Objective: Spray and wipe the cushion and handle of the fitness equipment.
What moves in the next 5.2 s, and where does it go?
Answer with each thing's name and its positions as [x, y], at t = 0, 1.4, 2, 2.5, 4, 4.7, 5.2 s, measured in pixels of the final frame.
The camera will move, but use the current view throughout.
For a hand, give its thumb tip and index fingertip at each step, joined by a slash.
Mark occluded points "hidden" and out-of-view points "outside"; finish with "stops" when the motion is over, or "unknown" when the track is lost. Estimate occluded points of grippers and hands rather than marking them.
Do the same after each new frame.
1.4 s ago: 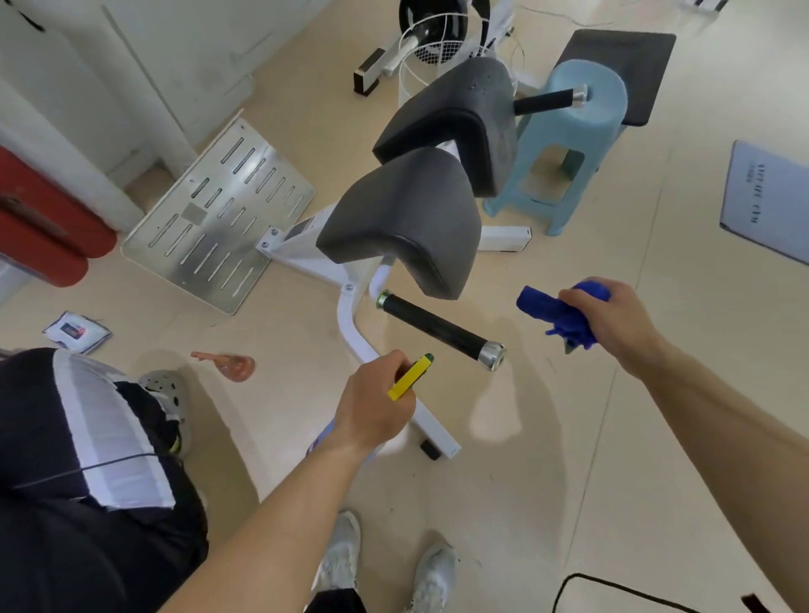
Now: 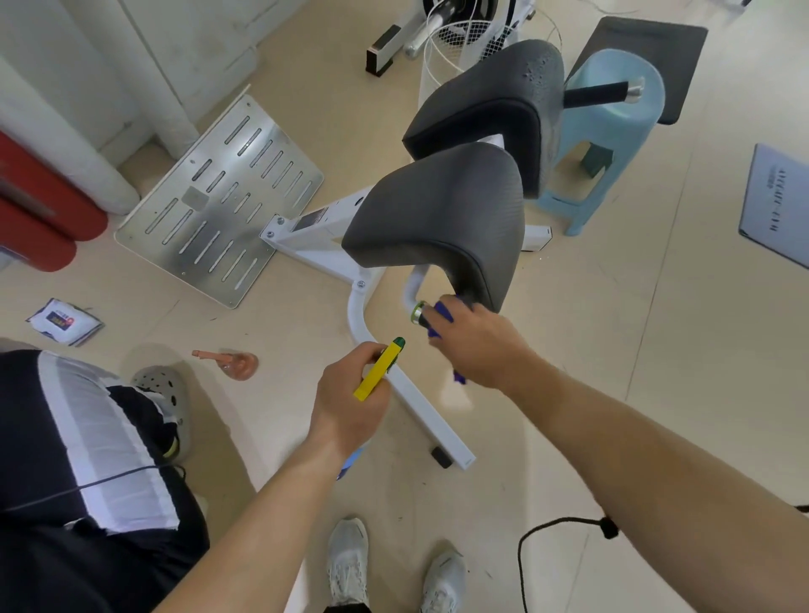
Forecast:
spray bottle with yellow trigger head: [370, 383] [393, 381] [408, 364] [392, 362] [418, 363] [448, 414] [598, 349]
blue cleaning cloth: [441, 317] [461, 312] [518, 383] [458, 329] [549, 353] [629, 355] outside
left hand: [372, 381]/[398, 367] [397, 382]/[422, 369] [415, 357]/[436, 349] [396, 362]/[422, 348] [423, 367]/[446, 360] [445, 418]/[471, 404] [603, 348]/[635, 327]
right hand: [439, 341]/[430, 317] [467, 352]/[451, 322] [521, 350]/[516, 364] [453, 304]/[454, 320] [561, 375]/[573, 358] [642, 371]/[644, 355] outside

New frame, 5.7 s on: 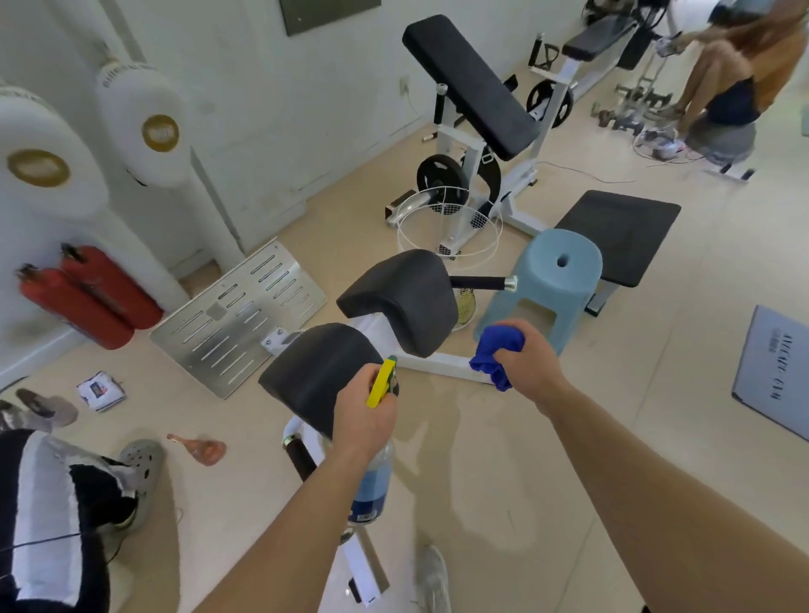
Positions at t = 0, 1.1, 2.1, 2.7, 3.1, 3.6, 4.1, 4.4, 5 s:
spray bottle with yellow trigger head: [377, 396] [448, 346] [426, 353] [441, 348] [436, 346] [424, 365] [438, 365] [438, 359] [428, 374]
blue cleaning cloth: [497, 351] [471, 268] [414, 273] [444, 261] [430, 276] [431, 324] [453, 303] [447, 326] [437, 284]
left hand: [388, 384]/[396, 388] [446, 337]/[454, 335] [425, 343]/[428, 334] [438, 338]/[437, 331] [432, 334]/[429, 329] [421, 358]/[423, 344] [434, 353]/[431, 344] [434, 351]/[434, 338] [425, 362]/[424, 355]
right hand: [504, 359]/[493, 332] [471, 268]/[466, 254] [429, 295]/[414, 266] [460, 268]/[450, 244] [452, 297]/[434, 275] [440, 342]/[430, 326] [461, 310]/[454, 295] [456, 333]/[450, 321] [442, 281]/[439, 268]

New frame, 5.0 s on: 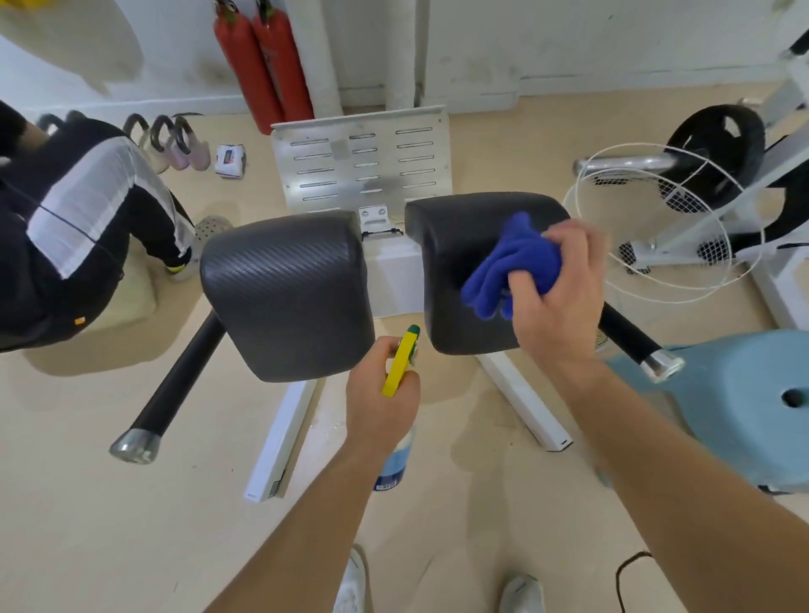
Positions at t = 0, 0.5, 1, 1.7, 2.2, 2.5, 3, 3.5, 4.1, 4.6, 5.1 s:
spray bottle with yellow trigger head: [394, 378] [353, 388] [347, 392] [365, 394] [397, 402] [456, 402] [496, 412] [436, 423] [430, 421] [412, 417] [387, 421]
blue cleaning cloth: [511, 267] [407, 269] [407, 287] [436, 308] [553, 349] [588, 384] [562, 349] [497, 355] [540, 331] [506, 327] [432, 318]
left hand: [407, 359]/[414, 351] [366, 372]/[375, 362] [360, 380]/[370, 366] [379, 381]/[386, 368] [407, 385]/[415, 374] [468, 382]/[477, 377] [505, 399]/[507, 400] [443, 407]/[455, 388] [440, 400]/[447, 384] [423, 402]/[430, 384] [395, 408]/[406, 391]
right hand: [520, 268]/[537, 244] [414, 312]/[407, 283] [427, 304]/[418, 283] [454, 320]/[448, 315] [564, 383]/[551, 377] [596, 371]/[583, 365] [576, 339]/[574, 336] [508, 343]/[490, 340] [551, 327]/[545, 320] [491, 353]/[493, 357] [436, 352]/[418, 326]

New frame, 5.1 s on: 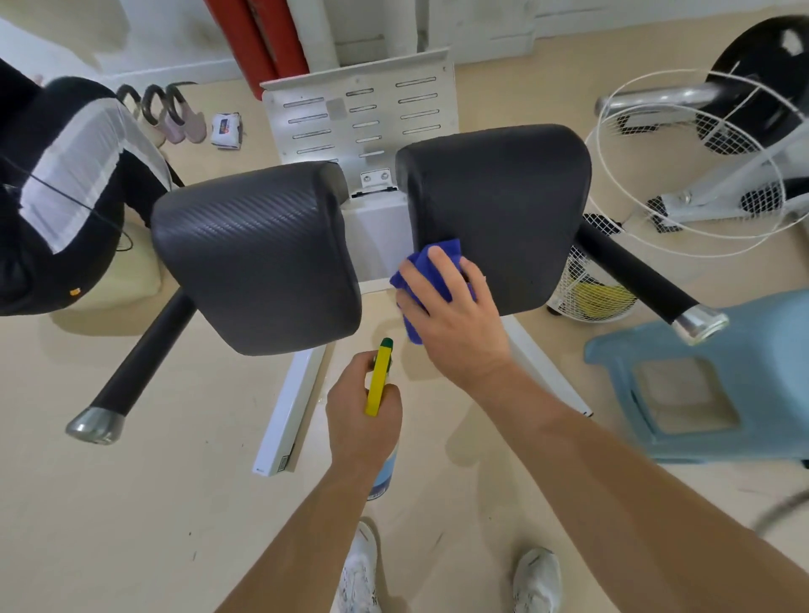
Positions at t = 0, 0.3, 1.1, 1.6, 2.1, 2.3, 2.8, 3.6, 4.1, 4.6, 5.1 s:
spray bottle with yellow trigger head: [375, 396] [381, 392] [429, 385] [513, 360] [485, 398] [475, 394] [489, 348] [473, 178] [407, 38] outside [375, 41]
blue cleaning cloth: [426, 279] [439, 328] [600, 323] [580, 334] [564, 255] [537, 289] [585, 218] [630, 66] [606, 27] outside outside
left hand: [386, 381]/[396, 362] [395, 370]/[399, 357] [441, 363]/[449, 348] [525, 342]/[529, 338] [492, 388]/[510, 364] [485, 377]/[498, 358] [500, 325]/[510, 306] [492, 169]/[498, 149] [426, 56]/[445, 33] outside [365, 44]/[394, 63]
right hand: [431, 319]/[410, 289] [468, 340]/[468, 335] [608, 352]/[594, 322] [586, 325]/[583, 304] [555, 262]/[587, 209] [528, 317]/[552, 262] [607, 205]/[635, 171] [654, 44]/[652, 7] outside outside outside

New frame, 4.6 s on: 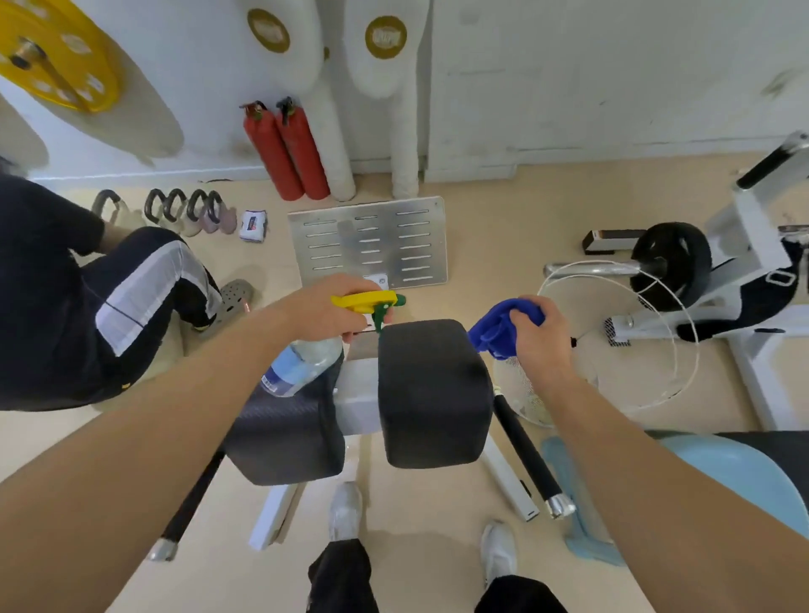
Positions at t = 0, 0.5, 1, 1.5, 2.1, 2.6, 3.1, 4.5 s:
spray bottle with yellow trigger head: [354, 302] [363, 315] [380, 323] [353, 300] [349, 317] [345, 370] [334, 378] [316, 358]
blue cleaning cloth: [503, 327] [491, 327] [466, 348] [415, 325] [398, 342] [418, 425] [377, 407] [376, 402]
left hand: [364, 318]/[384, 303] [356, 320]/[374, 325] [376, 331]/[370, 331] [351, 309]/[367, 310] [346, 326]/[358, 332] [327, 373]/[348, 385] [328, 382]/[333, 379] [311, 363]/[326, 363]
right hand: [517, 315]/[517, 300] [508, 326]/[514, 313] [481, 339]/[502, 318] [403, 329]/[407, 326] [389, 348]/[387, 341] [413, 442]/[405, 429] [381, 401]/[401, 368] [393, 436]/[378, 394]

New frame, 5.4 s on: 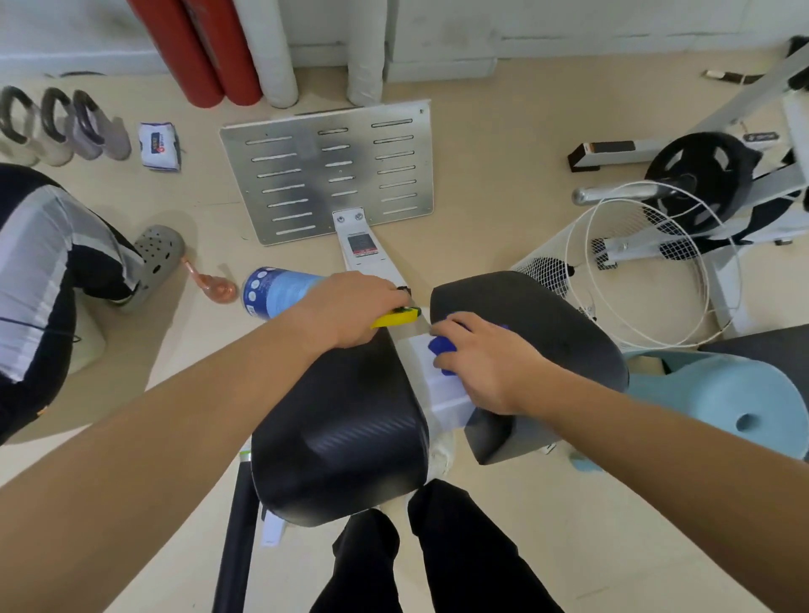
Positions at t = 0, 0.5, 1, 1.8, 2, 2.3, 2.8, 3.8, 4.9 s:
spray bottle with yellow trigger head: [387, 320] [375, 302] [421, 282] [541, 293] [568, 301] [601, 284] [596, 188] [729, 414] [652, 365]
blue cleaning cloth: [444, 350] [436, 328] [459, 296] [632, 329] [657, 340] [660, 350] [668, 324] [760, 343] [727, 304]
left hand: [383, 317]/[406, 303] [367, 303]/[386, 286] [418, 284]/[436, 270] [540, 293]/[558, 289] [563, 299]/[583, 307] [592, 290]/[594, 305] [599, 210]/[628, 199] [730, 397]/[776, 371] [646, 351]/[657, 352]
right hand: [461, 379]/[437, 357] [452, 360]/[438, 352] [466, 301]/[449, 290] [634, 329]/[637, 311] [670, 338]/[670, 324] [679, 350]/[668, 334] [674, 324]/[681, 308] [793, 331]/[767, 311] [744, 291]/[725, 273]

